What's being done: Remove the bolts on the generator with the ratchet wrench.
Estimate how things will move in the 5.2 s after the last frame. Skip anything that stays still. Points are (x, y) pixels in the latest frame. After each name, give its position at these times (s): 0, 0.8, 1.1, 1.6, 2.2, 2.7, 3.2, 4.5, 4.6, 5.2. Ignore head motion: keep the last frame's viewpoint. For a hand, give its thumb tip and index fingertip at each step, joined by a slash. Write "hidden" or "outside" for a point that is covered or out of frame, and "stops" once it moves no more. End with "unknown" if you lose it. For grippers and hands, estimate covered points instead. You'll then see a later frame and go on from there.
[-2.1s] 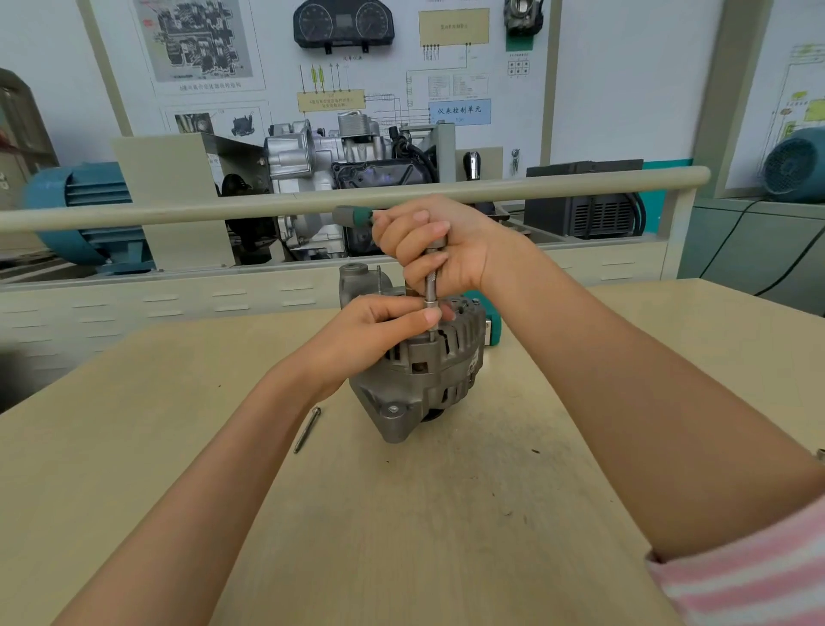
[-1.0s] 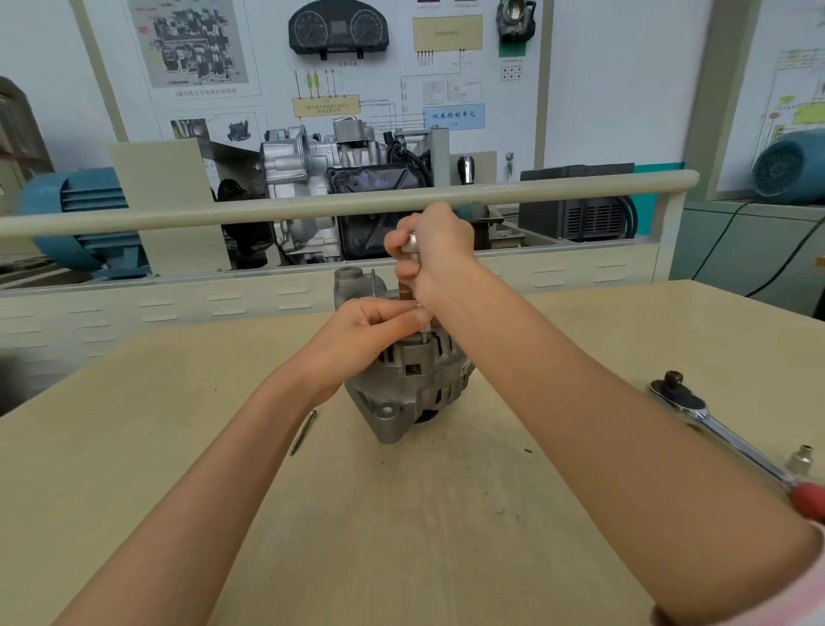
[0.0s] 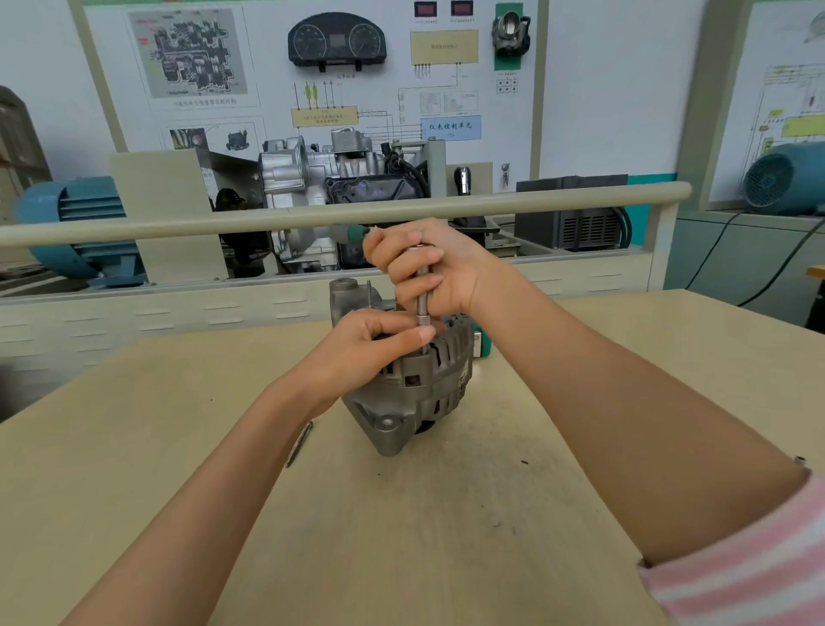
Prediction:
ratchet wrench with green and gray handle: (414, 253) (407, 246) (430, 253) (409, 256) (442, 243) (397, 248) (420, 252) (409, 252) stops
left hand: (436, 327)/(454, 326) (438, 326)/(446, 344) (435, 330)/(451, 341) (437, 326)/(438, 340) (427, 336)/(445, 349) (436, 329)/(445, 335) (428, 329)/(438, 340) (436, 329)/(453, 333) (435, 331)/(450, 331) (433, 325)/(436, 336)
right hand: (368, 244)/(374, 237) (371, 242)/(376, 236) (421, 239)/(423, 232) (381, 257)/(388, 240) (448, 234)/(429, 230) (358, 255)/(355, 259) (421, 246)/(410, 234) (370, 245)/(372, 242) (378, 246)/(386, 241) (375, 247)/(382, 245)

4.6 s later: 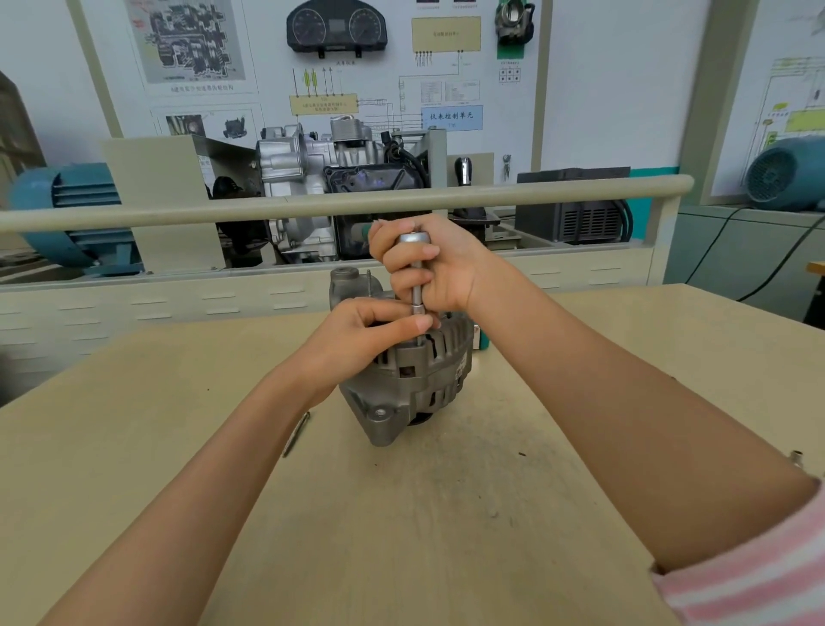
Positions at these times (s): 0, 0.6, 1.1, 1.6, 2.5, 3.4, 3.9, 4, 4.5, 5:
ratchet wrench with green and gray handle: (411, 239) (409, 240) (459, 239) (411, 243) (405, 241) (466, 237) (492, 231) (498, 234) (500, 240) (503, 246)
left hand: (434, 321)/(449, 321) (432, 315)/(435, 327) (430, 322)/(444, 330) (432, 316)/(450, 323) (434, 318)/(420, 338) (427, 339)/(444, 331) (431, 335)/(438, 329) (432, 334)/(435, 329) (437, 318)/(414, 322) (347, 234)/(356, 240)
right hand: (377, 235)/(385, 229) (374, 236)/(381, 233) (453, 227)/(434, 226) (389, 238)/(391, 227) (361, 234)/(370, 236) (443, 225)/(444, 222) (471, 222)/(471, 217) (479, 224)/(476, 217) (483, 237)/(476, 219) (483, 244)/(470, 234)

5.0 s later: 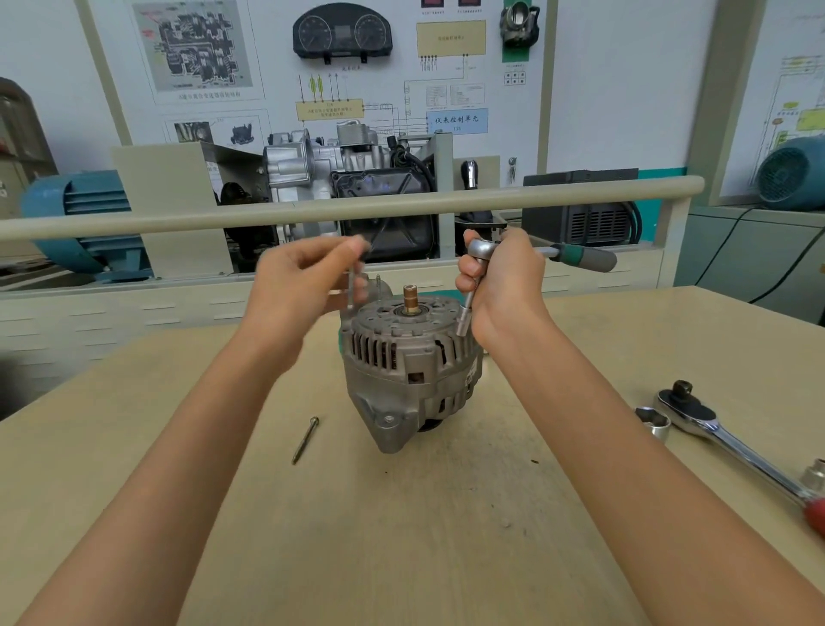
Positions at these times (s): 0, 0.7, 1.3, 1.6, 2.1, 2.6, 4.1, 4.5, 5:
ratchet wrench with green and gray handle: (513, 250) (532, 250) (544, 250) (553, 249) (551, 251) (548, 250) (454, 256) (447, 257) (435, 261)
long metal bolt: (352, 287) (287, 443) (296, 444) stops
left hand: (357, 240)/(366, 246) (306, 424)/(298, 423) (320, 367)/(306, 375) (405, 285)/(357, 309) (430, 325)/(375, 300) (443, 350)/(390, 308) (404, 349)/(397, 295) (425, 319)/(438, 316) (439, 337)/(446, 346)
right hand: (493, 248)/(480, 238) (506, 248)/(495, 232) (524, 248)/(513, 232) (536, 246)/(527, 231) (534, 244)/(522, 231) (530, 247)/(520, 232) (446, 243)/(441, 237) (432, 240)/(423, 243) (411, 250)/(406, 243)

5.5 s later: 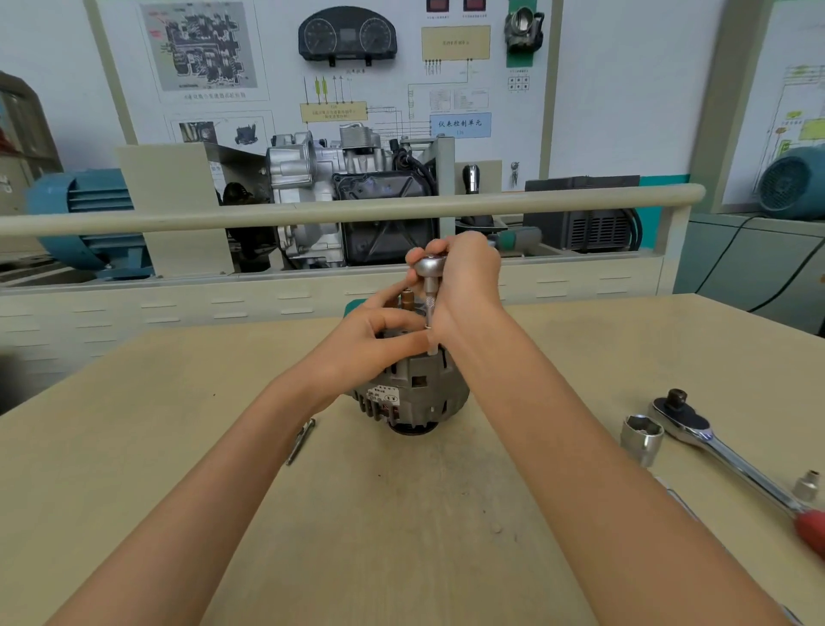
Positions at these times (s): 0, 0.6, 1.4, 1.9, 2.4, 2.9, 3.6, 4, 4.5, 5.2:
ratchet wrench with green and gray handle: (438, 263) (445, 265) (390, 263) (475, 263) (411, 267) (451, 263) (401, 264) (435, 260) (404, 263) (406, 266)
left hand: (438, 341)/(454, 342) (465, 338)/(462, 334) (423, 340)/(440, 342) (391, 356)/(422, 372) (424, 335)/(441, 342) (420, 341)/(430, 355) (420, 338)/(439, 336) (421, 343)/(435, 347) (419, 337)/(436, 337) (418, 336)/(431, 340)
right hand: (440, 254)/(433, 244) (454, 252)/(451, 240) (356, 262)/(330, 259) (444, 256)/(450, 242) (379, 265)/(370, 247) (432, 258)/(431, 242) (354, 255)/(335, 260) (433, 252)/(429, 239) (356, 254)/(343, 254) (363, 256)/(357, 249)

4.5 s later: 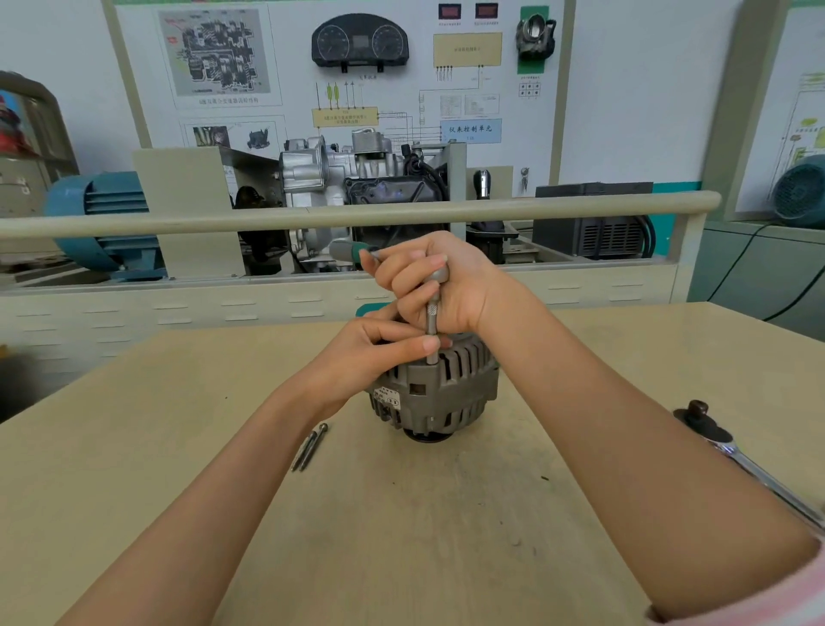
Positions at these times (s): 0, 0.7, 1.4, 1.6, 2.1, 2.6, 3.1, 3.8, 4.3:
ratchet wrench with green and gray handle: (423, 268) (424, 272) (426, 273) (416, 270) (463, 262) (425, 273) (439, 264) (428, 271) (426, 270)
left hand: (438, 344)/(455, 344) (437, 342)/(449, 347) (440, 344)/(453, 344) (443, 347)/(457, 343) (424, 360)/(442, 362) (440, 348)/(450, 350) (435, 353)/(440, 351) (438, 350)/(455, 343) (442, 348)/(459, 351)
right hand: (374, 259)/(362, 259) (381, 262)/(375, 254) (412, 267)/(408, 248) (371, 262)/(346, 268) (451, 257)/(452, 242) (377, 258)/(357, 257) (439, 262)/(432, 244) (404, 263)/(396, 250) (387, 265)/(375, 255)

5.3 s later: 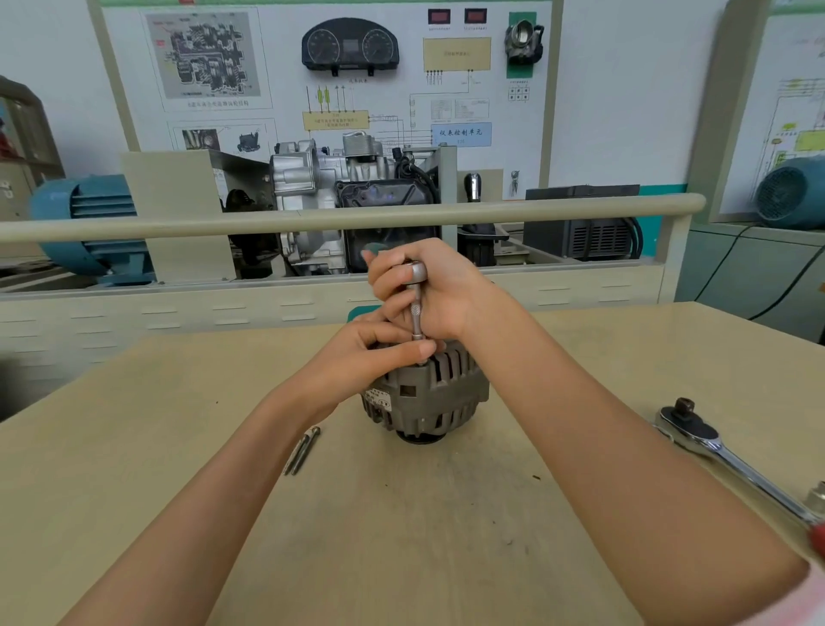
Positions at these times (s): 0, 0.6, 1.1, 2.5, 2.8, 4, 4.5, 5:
ratchet wrench with green and gray handle: (414, 272) (459, 264) (428, 270) (419, 272) (412, 270) (447, 263) (411, 270) (420, 264)
left hand: (436, 348)/(448, 349) (420, 357)/(436, 365) (441, 339)/(441, 337) (436, 336)/(447, 357) (433, 340)/(449, 341) (419, 346)/(435, 354) (429, 343)/(447, 341) (422, 347)/(436, 358)
right hand: (377, 267)/(373, 255) (446, 255)/(440, 247) (397, 267)/(408, 253) (402, 266)/(389, 250) (365, 258)/(346, 258) (437, 253)/(436, 239) (369, 263)/(342, 257) (409, 253)/(410, 240)

